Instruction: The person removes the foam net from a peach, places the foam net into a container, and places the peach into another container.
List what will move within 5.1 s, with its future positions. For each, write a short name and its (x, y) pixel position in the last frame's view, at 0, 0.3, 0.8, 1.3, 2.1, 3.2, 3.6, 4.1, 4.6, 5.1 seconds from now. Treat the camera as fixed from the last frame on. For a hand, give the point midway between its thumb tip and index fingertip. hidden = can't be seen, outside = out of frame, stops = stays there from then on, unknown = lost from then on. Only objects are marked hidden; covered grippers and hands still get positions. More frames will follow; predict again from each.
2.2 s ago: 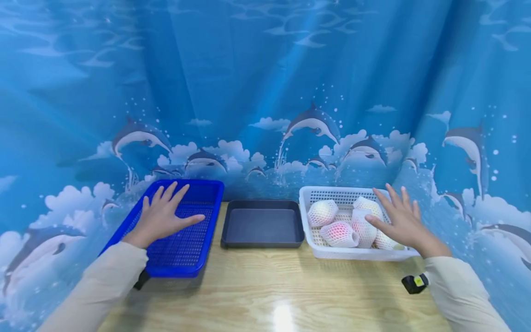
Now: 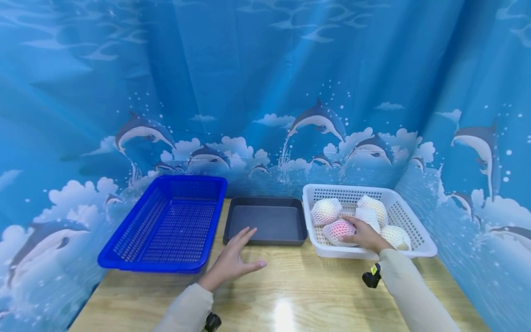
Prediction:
pink peach: (340, 231) (339, 232) (339, 233) (339, 234) (344, 226) (317, 226) (297, 238) (278, 257) (274, 261) (273, 263)
white foam net: (339, 231) (338, 232) (337, 233) (337, 234) (342, 226) (315, 226) (295, 238) (276, 257) (272, 261) (272, 263)
right hand: (340, 228) (339, 230) (337, 232) (337, 232) (342, 222) (318, 223) (298, 236) (278, 256) (275, 260) (274, 260)

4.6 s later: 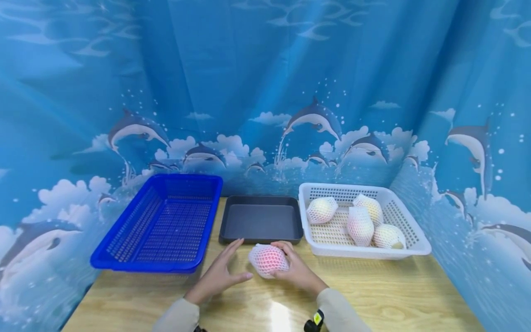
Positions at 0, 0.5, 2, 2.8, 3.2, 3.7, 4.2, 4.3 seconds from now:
right hand: (271, 258) (270, 259) (278, 255) (299, 259) (304, 261) (303, 261) (295, 257) (292, 256)

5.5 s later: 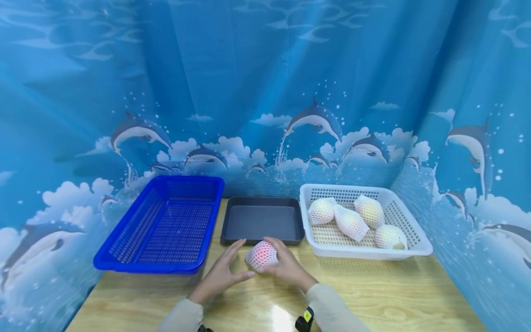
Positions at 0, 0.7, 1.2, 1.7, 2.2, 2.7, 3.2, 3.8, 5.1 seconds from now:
pink peach: (263, 255) (266, 257) (272, 254) (277, 247) (282, 239) (287, 235) (289, 235) (286, 238) (285, 241)
white foam net: (262, 255) (264, 257) (270, 254) (275, 247) (280, 239) (284, 235) (287, 235) (283, 238) (283, 241)
left hand: (249, 257) (246, 256) (247, 255) (249, 248) (245, 234) (251, 226) (256, 226) (259, 238) (263, 239)
right hand: (260, 253) (265, 255) (270, 252) (275, 245) (282, 237) (288, 232) (291, 231) (289, 234) (288, 236)

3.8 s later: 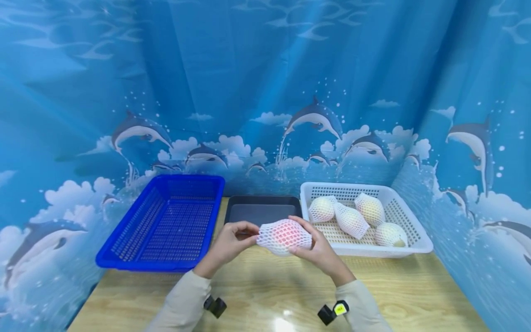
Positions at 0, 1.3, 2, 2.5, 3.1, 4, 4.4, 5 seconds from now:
pink peach: (286, 236) (285, 239) (282, 241) (280, 242) (276, 243) (270, 242) (267, 243) (262, 244)
left hand: (259, 236) (263, 237) (266, 241) (268, 242) (269, 245) (267, 246) (264, 246) (261, 245)

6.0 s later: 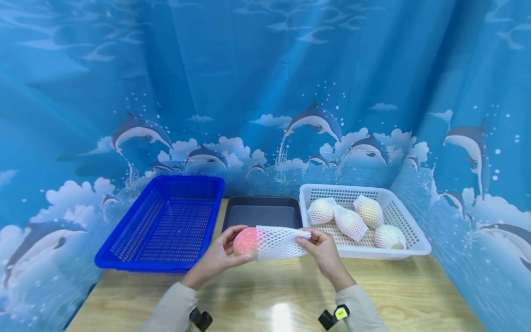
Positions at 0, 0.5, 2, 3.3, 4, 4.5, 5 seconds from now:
pink peach: (247, 243) (234, 243) (172, 233) stops
white foam net: (280, 243) (285, 235) (268, 224) (266, 223) (262, 229) stops
left hand: (249, 241) (234, 241) (170, 229) (174, 231) stops
right hand: (295, 236) (301, 233) (283, 220) (278, 222) (275, 226) stops

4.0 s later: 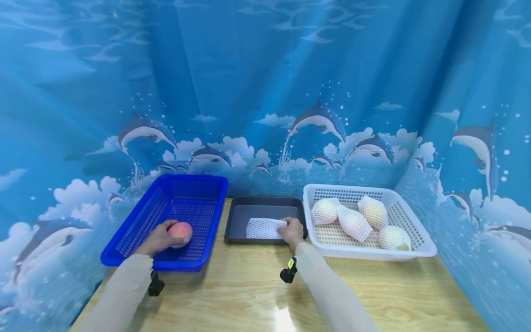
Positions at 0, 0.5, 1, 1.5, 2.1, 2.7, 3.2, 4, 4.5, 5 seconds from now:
left hand: (180, 231) (179, 231) (180, 230) (180, 229) (179, 226) (185, 218) (201, 217) (232, 228) (244, 237) (246, 244)
right hand: (279, 226) (280, 227) (280, 227) (279, 227) (279, 212) (294, 200) (320, 201) (346, 215) (354, 215) (351, 216)

